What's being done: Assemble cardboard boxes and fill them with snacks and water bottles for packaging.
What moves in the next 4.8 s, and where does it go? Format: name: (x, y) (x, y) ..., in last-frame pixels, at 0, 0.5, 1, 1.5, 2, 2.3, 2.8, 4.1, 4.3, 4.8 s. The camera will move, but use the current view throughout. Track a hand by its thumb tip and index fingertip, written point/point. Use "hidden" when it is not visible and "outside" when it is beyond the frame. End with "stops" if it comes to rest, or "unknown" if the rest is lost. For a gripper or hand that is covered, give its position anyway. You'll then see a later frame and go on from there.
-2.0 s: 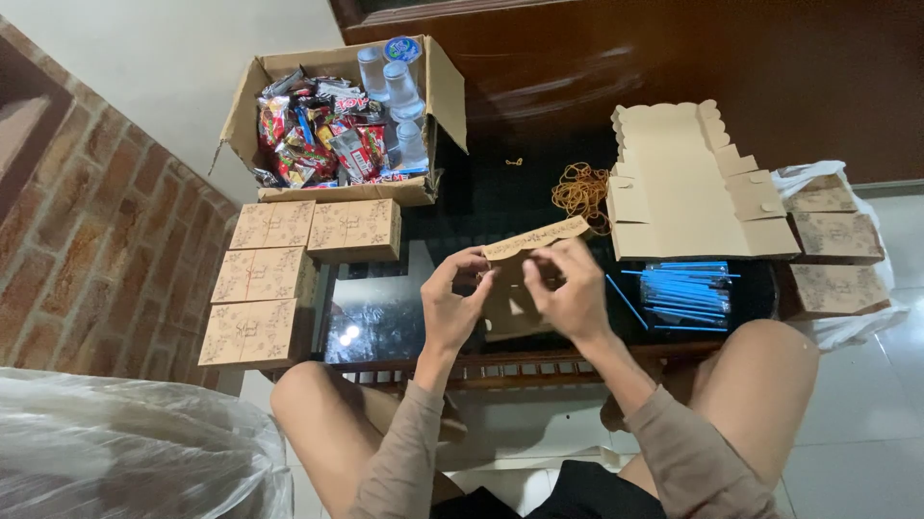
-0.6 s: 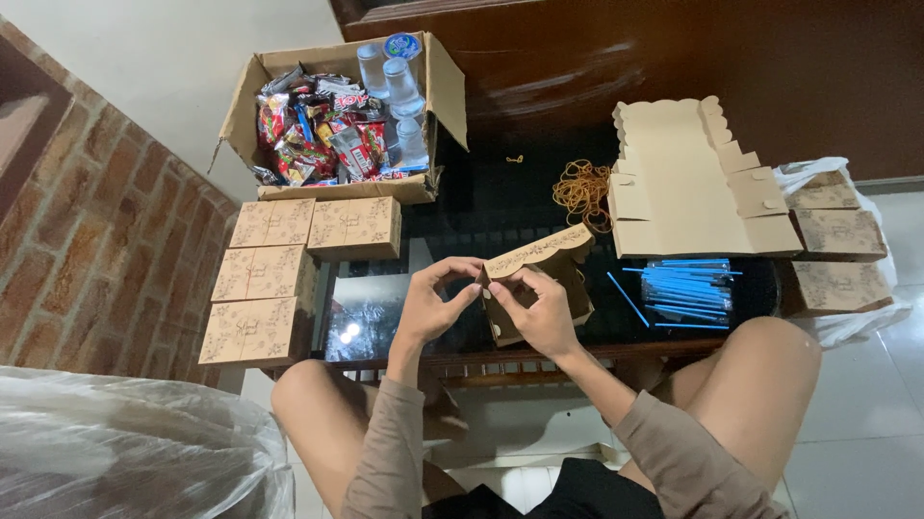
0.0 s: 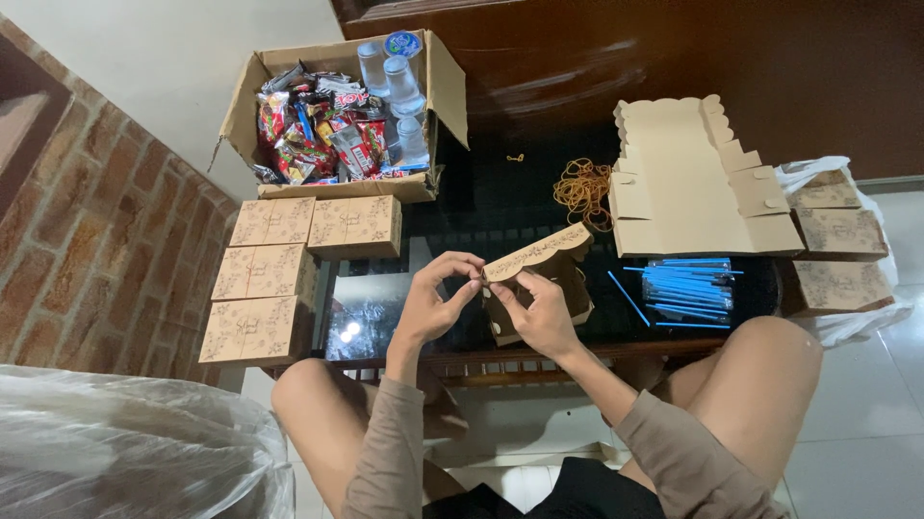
kraft snack box with scalloped lid: (539, 284) (537, 283) (538, 282) (538, 281) (541, 282) (542, 280) (544, 283) (551, 278) (554, 278) (559, 273)
left hand: (480, 282)/(481, 280) (478, 280)/(481, 279) (480, 283)/(481, 276) (484, 283)/(484, 282) (487, 283)/(489, 280) (489, 284)/(490, 277) (490, 286)/(490, 283) (487, 282)/(497, 265) (506, 284)/(505, 266) (506, 275)/(508, 272)
right hand: (485, 281)/(488, 286) (487, 277)/(486, 278) (486, 279)/(492, 286) (486, 281)/(492, 286) (486, 282)/(485, 279) (493, 276)/(492, 283) (488, 278)/(503, 298) (495, 280)/(500, 290) (504, 284)/(503, 289) (496, 285)/(509, 298)

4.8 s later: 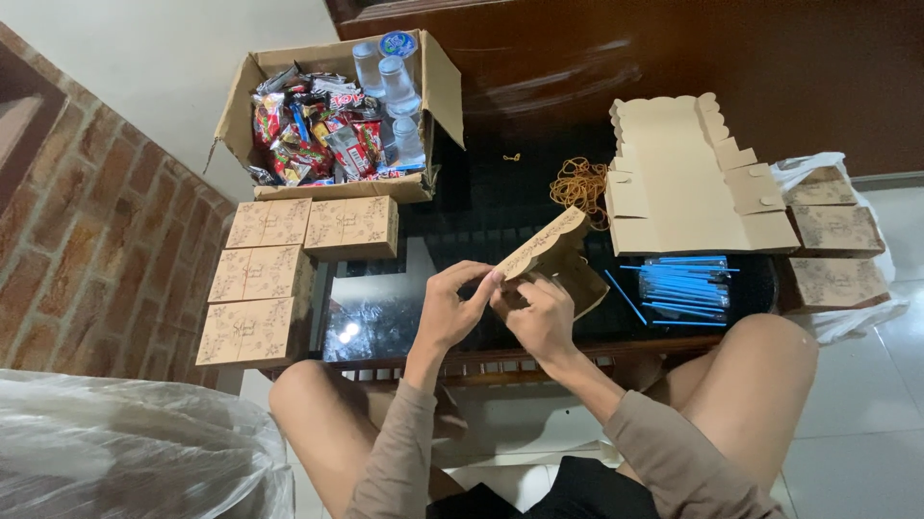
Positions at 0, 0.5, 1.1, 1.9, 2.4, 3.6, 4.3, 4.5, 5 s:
kraft snack box with scalloped lid: (554, 272) (557, 281) (547, 282) (523, 280) (512, 298) (514, 272) stops
clear sealed water cup: (399, 87) (399, 87) (399, 87) (399, 87) (399, 87) (399, 87) (389, 97) (376, 82) (380, 106)
left hand: (501, 275)/(504, 272) (517, 299)/(512, 271) (525, 310)/(504, 268) (487, 276)/(485, 260) (481, 294)/(503, 280) (384, 184)/(389, 227) (388, 120)/(398, 146) (369, 101)/(385, 138) (363, 117)/(371, 118)
right hand: (492, 284)/(505, 297) (503, 302)/(515, 315) (587, 255)/(593, 224) (534, 277)/(537, 255) (517, 285)/(516, 280) (452, 190)/(457, 227) (392, 125)/(403, 141) (369, 104)/(387, 127) (368, 104)/(368, 118)

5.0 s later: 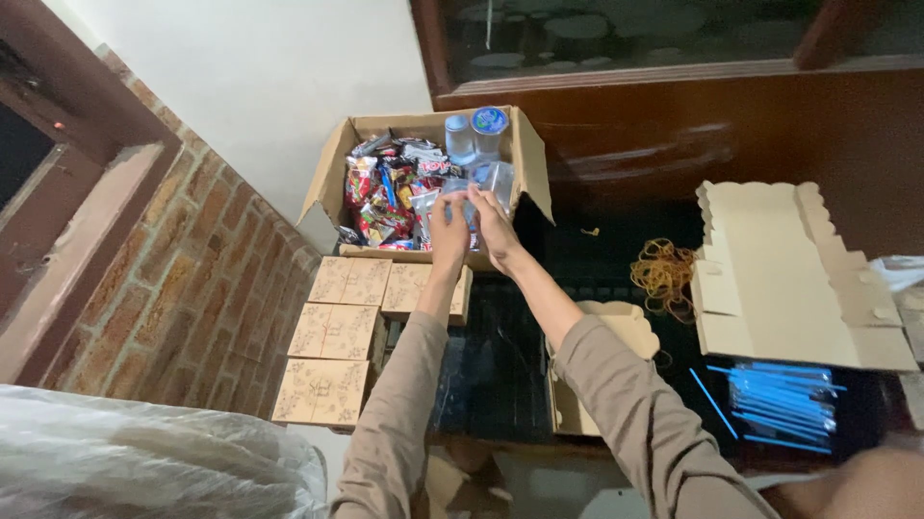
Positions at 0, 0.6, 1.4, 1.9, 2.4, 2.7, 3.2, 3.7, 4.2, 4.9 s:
clear sealed water cup: (482, 189) (547, 301) (640, 388) (645, 394) (644, 394) (641, 396) (641, 397) (638, 394) (634, 402) (634, 402)
left hand: (461, 193)/(466, 193) (559, 321)/(526, 285) (623, 381)/(608, 351) (636, 385)/(615, 358) (648, 377)/(621, 358) (654, 378)/(633, 365) (661, 374)/(641, 363) (620, 372)/(619, 364) (475, 258)/(484, 266) (410, 206)/(412, 225)
right hand: (472, 186)/(466, 196) (557, 297)/(568, 269) (633, 383)/(635, 344) (644, 377)/(639, 353) (647, 381)/(644, 354) (639, 393)/(643, 353) (638, 393)/(641, 351) (638, 383)/(653, 350) (533, 303)/(525, 285) (430, 228)/(435, 218)

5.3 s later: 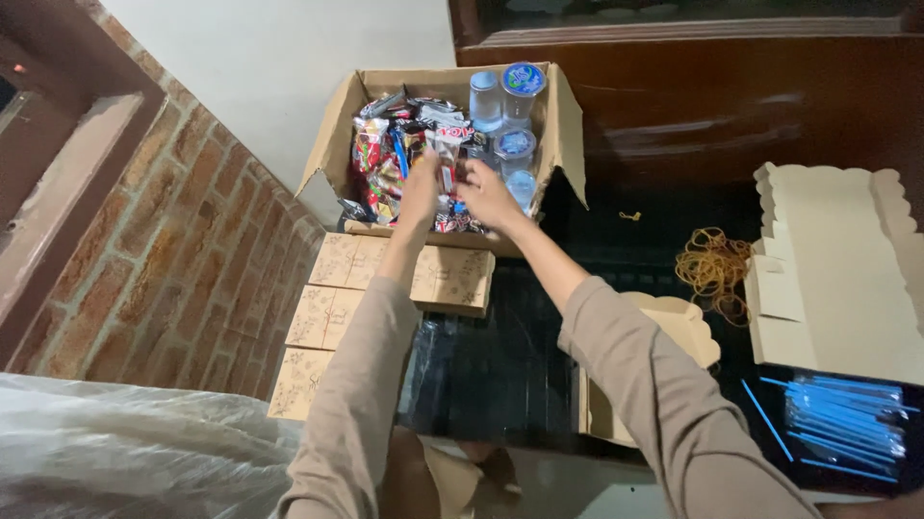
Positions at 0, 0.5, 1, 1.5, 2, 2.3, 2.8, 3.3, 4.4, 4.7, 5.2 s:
red and silver snack packet: (446, 169) (569, 283) (641, 378) (649, 395) (636, 387) (627, 388) (626, 380) (612, 396) stops
dark wafer packet with red lettering: (459, 225) (459, 225) (459, 225) hidden hidden hidden hidden hidden (446, 202) (449, 192) (566, 306)
left hand: (440, 146)/(453, 161) (558, 264)/(560, 267) (633, 367)/(619, 350) (651, 395)/(631, 368) (656, 414)/(632, 389) (640, 412)/(623, 389) (642, 417)/(618, 379) (554, 305)/(549, 297) (446, 203)/(449, 203) (436, 190)/(443, 178) (538, 300)/(545, 280)
right hand: (455, 187)/(451, 165) (582, 291)/(570, 268) (654, 410)/(648, 366) (645, 433)/(644, 376) (642, 412)/(631, 380) (639, 411)/(628, 381) (650, 406)/(627, 380) (597, 341)/(578, 323) (454, 213)/(454, 208) (444, 199)/(443, 191) (594, 324)/(581, 297)

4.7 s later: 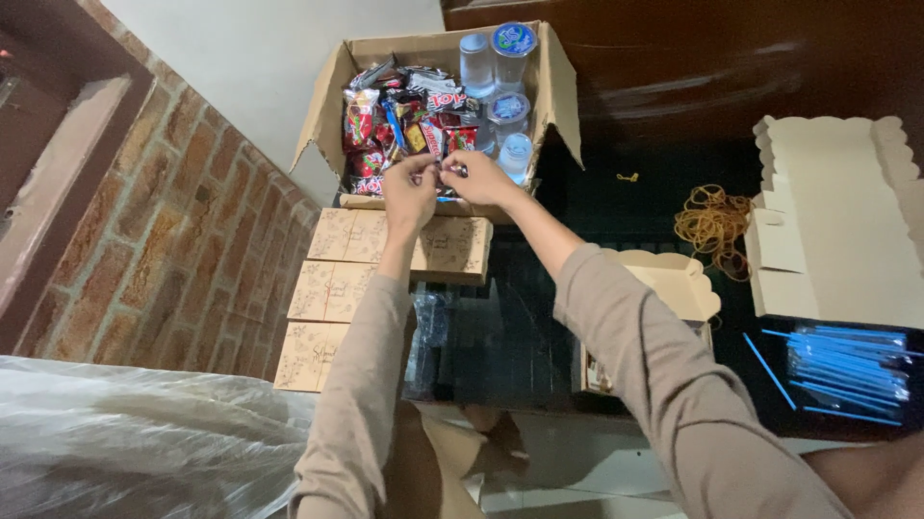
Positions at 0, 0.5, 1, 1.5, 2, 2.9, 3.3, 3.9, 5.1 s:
dark wafer packet with red lettering: (445, 170) (571, 282) (637, 365) (623, 361) (615, 357) stops
red and gold snack packet: (450, 213) (450, 213) (450, 213) (450, 213) (450, 213) (450, 213) (450, 213) (450, 213) (418, 165)
left hand: (431, 168)/(438, 156) (539, 273)/(545, 252) (611, 349)/(617, 328) (620, 338)/(634, 326) (602, 339)/(612, 329) (608, 354)/(614, 335) (591, 329)/(600, 319) (489, 239)/(502, 238) (406, 185)/(412, 178)
right hand: (439, 178)/(439, 169) (596, 294)/(582, 268) (660, 380)/(653, 369) (639, 392)/(650, 404) (638, 385)/(644, 400) (635, 392)/(632, 386) (658, 363)/(647, 356) (566, 288)/(560, 283) (446, 182)/(450, 167)

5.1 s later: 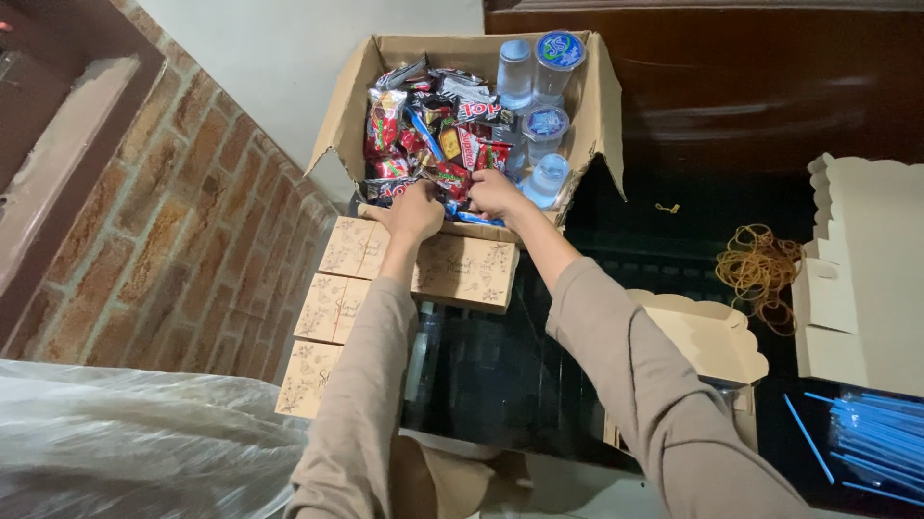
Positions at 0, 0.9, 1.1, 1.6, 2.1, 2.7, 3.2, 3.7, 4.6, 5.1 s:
red and gold snack packet: (448, 182) (485, 197) (554, 264) (683, 410) (644, 404) (635, 395) (638, 390) (671, 413) (643, 397) (643, 397)
left hand: (431, 197)/(436, 188) (475, 203)/(440, 184) (563, 289)/(535, 249) (689, 457)/(675, 433) (655, 450)/(644, 420) (659, 438)/(663, 395) (677, 445)/(660, 400) (745, 471)/(740, 439) (810, 398)/(786, 395) (816, 404)/(792, 404)
right hand: (471, 193)/(475, 176) (514, 204)/(521, 165) (599, 260)/(608, 218) (719, 408)/(709, 393) (677, 412)/(664, 399) (670, 392)/(686, 387) (680, 379)/(683, 375) (886, 376)/(862, 373) (902, 509)/outside (914, 497)/(862, 486)

